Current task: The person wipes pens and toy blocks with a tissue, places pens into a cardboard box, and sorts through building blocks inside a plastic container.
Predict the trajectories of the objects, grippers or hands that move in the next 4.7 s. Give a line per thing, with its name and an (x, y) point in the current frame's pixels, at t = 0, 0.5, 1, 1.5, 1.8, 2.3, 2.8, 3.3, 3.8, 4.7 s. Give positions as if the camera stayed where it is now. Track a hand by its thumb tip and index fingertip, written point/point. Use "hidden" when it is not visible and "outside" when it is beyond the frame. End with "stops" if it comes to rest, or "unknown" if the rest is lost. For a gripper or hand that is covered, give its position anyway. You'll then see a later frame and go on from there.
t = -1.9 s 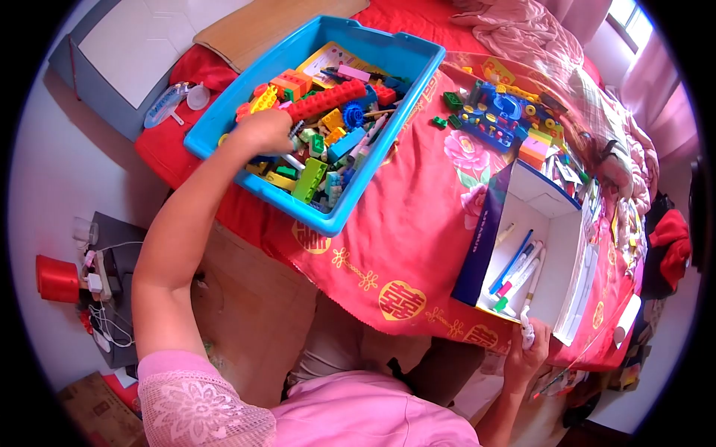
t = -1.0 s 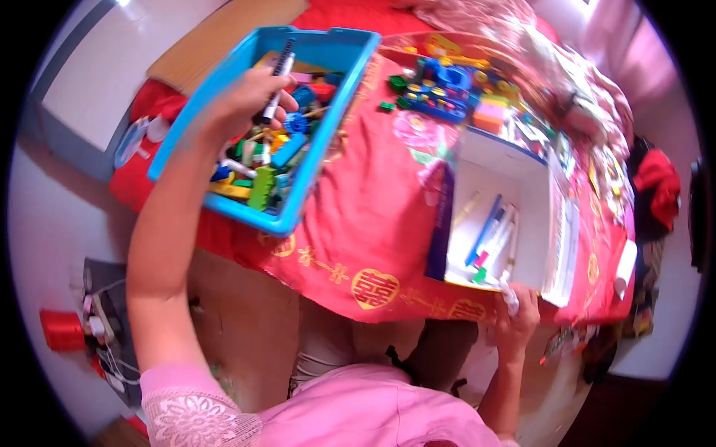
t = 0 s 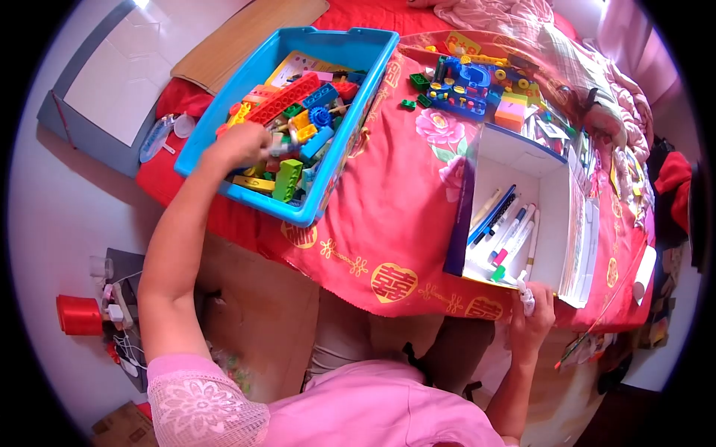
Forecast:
bunch of white markers: hidden (296, 107) (275, 125) (279, 126) (251, 123) (292, 113) (247, 112) (497, 172) (531, 235) (531, 235)
yellow pencil and white pen: hidden hidden hidden hidden hidden (326, 108) (326, 108) (326, 108) (326, 108) (286, 113)
left hand: (261, 155)/(260, 154) (298, 134)/(279, 126) (268, 148)/(248, 147) (270, 148)/(259, 139) (264, 119)/(254, 128) (274, 126)/(273, 121) (249, 103)/(243, 117) (506, 155)/(504, 173) (326, 93)/(325, 83) (266, 132)/(266, 132)

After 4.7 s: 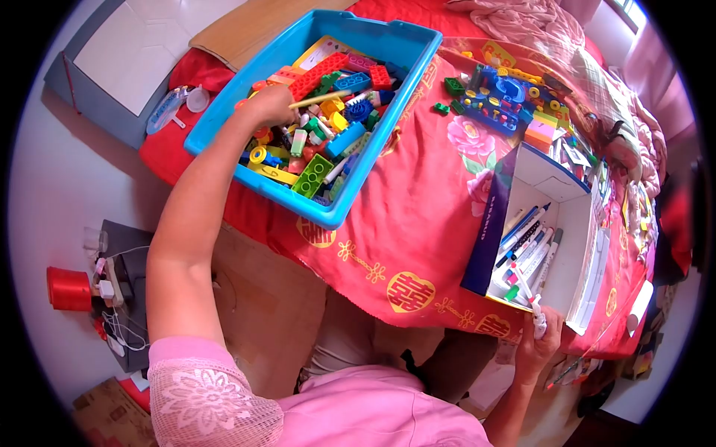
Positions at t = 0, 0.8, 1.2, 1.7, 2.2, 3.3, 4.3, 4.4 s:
yellow pencil and white pen: (317, 99) (271, 93) (457, 91) (530, 240) stops
long white pen: hidden hidden hidden hidden (294, 129) (280, 153) (533, 218) (533, 218)
left hand: (291, 117)/(290, 116) (274, 91)/(271, 97) (481, 69)/(493, 77) (392, 77)/(391, 73) (282, 133)/(295, 125) (298, 121)/(289, 127) (520, 143)/(502, 142) (407, 109)/(402, 107)

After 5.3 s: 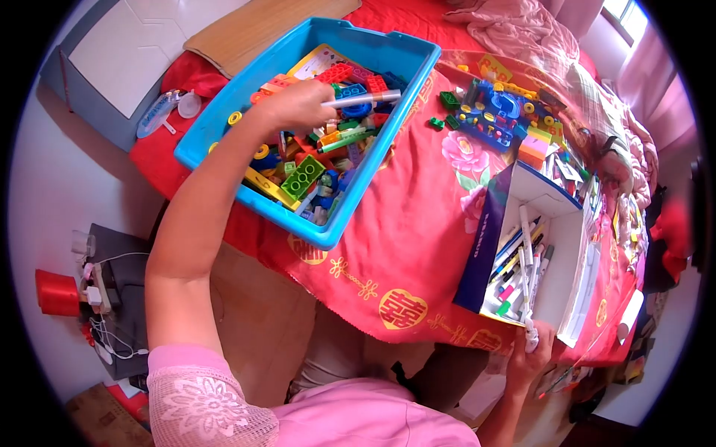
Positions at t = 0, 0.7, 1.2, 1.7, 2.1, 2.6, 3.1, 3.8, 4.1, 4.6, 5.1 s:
green pen and white pen: (358, 101) (320, 40) (542, 276) stops
bunch of white and black pens: hidden hidden hidden (354, 110) (354, 110) (357, 104) (362, 107) (283, 42) (525, 238) (509, 276) (509, 276)
long red toy block: (329, 77) hidden hidden (330, 74) (313, 71) (314, 94) stops
left hand: (331, 114)/(323, 118) (300, 75)/(298, 91) (512, 201)/(498, 188) (340, 115)/(348, 105) (325, 102)/(320, 102) (335, 107)/(329, 111) (348, 132)/(341, 121) (290, 31)/(310, 37) (561, 258)/(540, 261) (358, 76)/(358, 72) (345, 87)/(344, 81)

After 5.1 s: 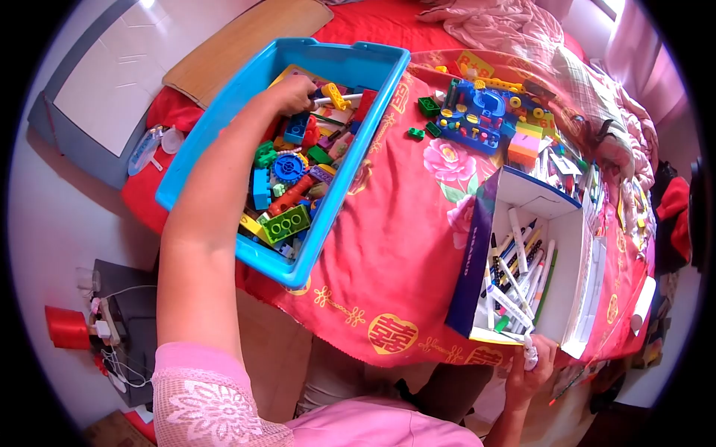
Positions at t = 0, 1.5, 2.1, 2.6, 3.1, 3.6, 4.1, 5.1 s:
white pen and dark green pen: (336, 99) (325, 103) (327, 99) (337, 83) (281, 36) (506, 291) stops
left hand: (313, 109)/(313, 102) (300, 107)/(304, 111) (298, 98)/(306, 93) (316, 86)/(321, 83) (272, 57)/(280, 64) (547, 304)/(539, 291) (316, 149)/(322, 136) (340, 101)/(334, 107)
right hand: (522, 345)/(531, 339) (522, 345)/(531, 339) (521, 345)/(530, 339) (521, 344)/(531, 340) (526, 346)/(534, 341) (524, 359)/(532, 356) (521, 347)/(529, 342) (518, 346)/(528, 340)

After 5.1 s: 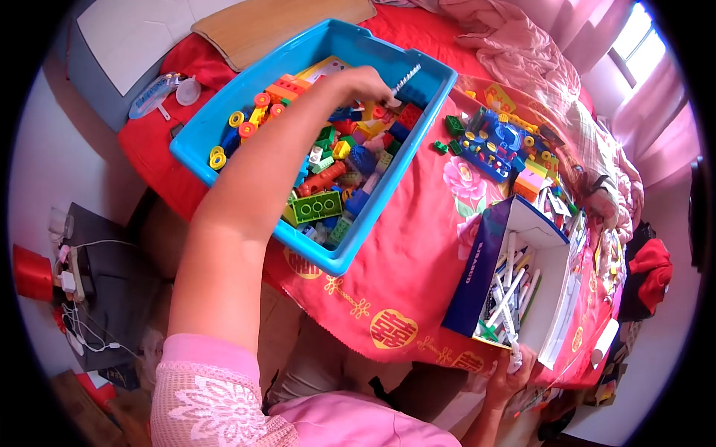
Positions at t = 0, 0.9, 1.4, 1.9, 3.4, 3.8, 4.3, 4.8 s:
dark polka-dot pen: (403, 83) (487, 295) stops
white marker: hidden hidden hidden (384, 97) (390, 112) (396, 97) (417, 61) (495, 334)
left hand: (389, 99)/(381, 103) (469, 101)/(463, 96) (411, 139)/(399, 142) (373, 93)/(367, 97) (370, 136)/(371, 125) (376, 133)/(373, 133) (430, 72)/(425, 81) (385, 152)/(399, 119)

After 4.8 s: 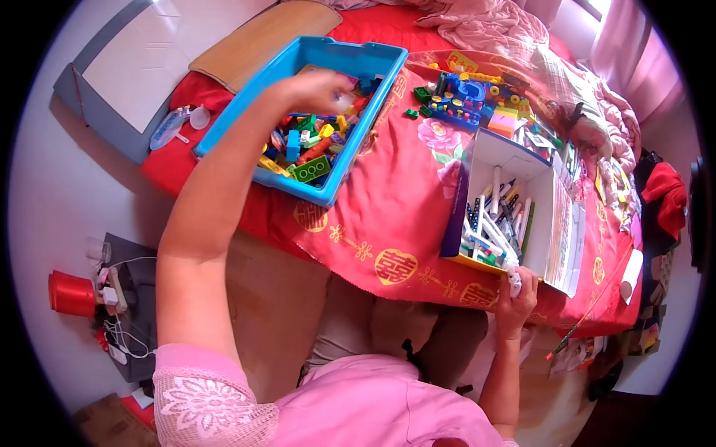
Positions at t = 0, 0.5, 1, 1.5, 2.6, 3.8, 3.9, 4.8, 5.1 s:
bunch of grey and dark blue pens: hidden hidden hidden (314, 157) (303, 106) (330, 127) (335, 132) (298, 88) (486, 161)
left hand: (343, 114)/(352, 92) (311, 118)/(321, 96) (318, 174)/(341, 148) (304, 103)/(309, 76) (288, 118)/(278, 122) (316, 150)/(311, 158) (319, 157)/(312, 164) (295, 115)/(305, 129) (495, 196)/(489, 207)

